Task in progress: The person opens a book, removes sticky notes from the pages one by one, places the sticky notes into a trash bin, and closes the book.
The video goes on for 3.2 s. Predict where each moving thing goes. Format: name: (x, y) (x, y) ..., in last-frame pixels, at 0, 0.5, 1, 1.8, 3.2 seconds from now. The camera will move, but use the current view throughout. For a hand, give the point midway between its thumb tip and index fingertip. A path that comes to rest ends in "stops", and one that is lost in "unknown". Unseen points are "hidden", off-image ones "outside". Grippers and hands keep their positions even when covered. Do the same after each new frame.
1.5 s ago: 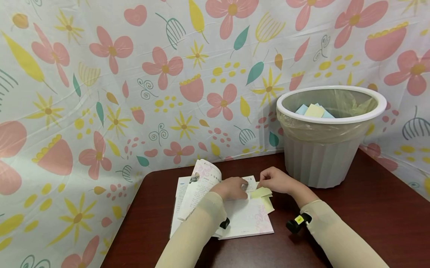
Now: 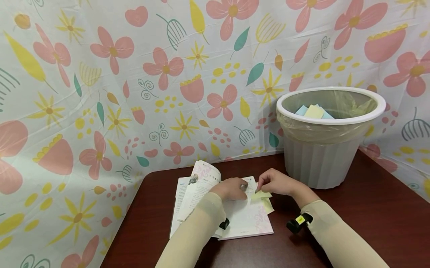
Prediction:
yellow sticky note: (261, 196) (261, 199) (258, 196) (264, 148) hidden
right hand: (267, 190) (265, 190) (260, 185) (267, 135) unknown

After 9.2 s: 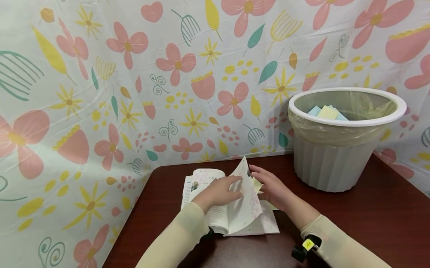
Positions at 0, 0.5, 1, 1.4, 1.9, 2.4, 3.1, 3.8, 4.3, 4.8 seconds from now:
yellow sticky note: (257, 185) (236, 181) (213, 178) (194, 184) (202, 181) (226, 187) (269, 198) (266, 208) stops
left hand: (249, 185) (233, 201) (224, 208) (207, 208) stops
right hand: (258, 169) (241, 183) (227, 207) (224, 219) (227, 209) (240, 181) (261, 180) (265, 197) (263, 191) (266, 173)

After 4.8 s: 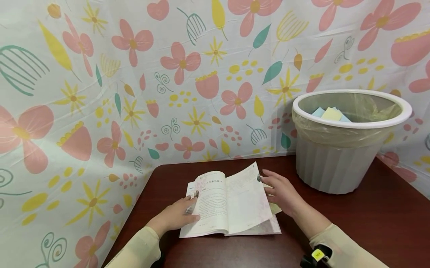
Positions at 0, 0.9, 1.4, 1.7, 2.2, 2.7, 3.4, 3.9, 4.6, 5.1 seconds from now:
left hand: (205, 207) (202, 211) (197, 212) (196, 211) (198, 211) (203, 210) (213, 200) (218, 197) (243, 175) (259, 182)
right hand: (269, 173) (216, 186) (210, 217) (211, 223) (210, 222) (214, 224) (240, 220) (263, 213) (274, 202) (277, 200)

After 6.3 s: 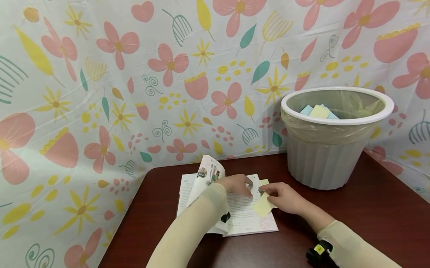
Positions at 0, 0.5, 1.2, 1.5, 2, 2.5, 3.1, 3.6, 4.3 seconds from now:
yellow sticky note: (264, 206) (264, 206) (265, 210) (265, 211) (264, 213) (265, 219) (267, 225) (274, 220) (308, 149)
right hand: (271, 193) (272, 199) (272, 203) (271, 204) (271, 206) (270, 213) (269, 216) (270, 208) (299, 133)

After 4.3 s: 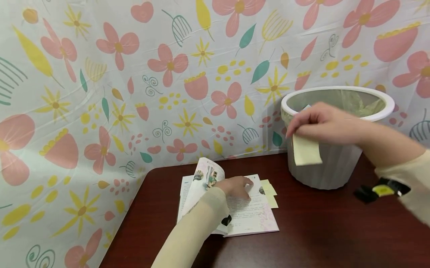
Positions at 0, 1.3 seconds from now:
yellow sticky note: (306, 149) (339, 73)
right hand: (299, 133) (344, 58)

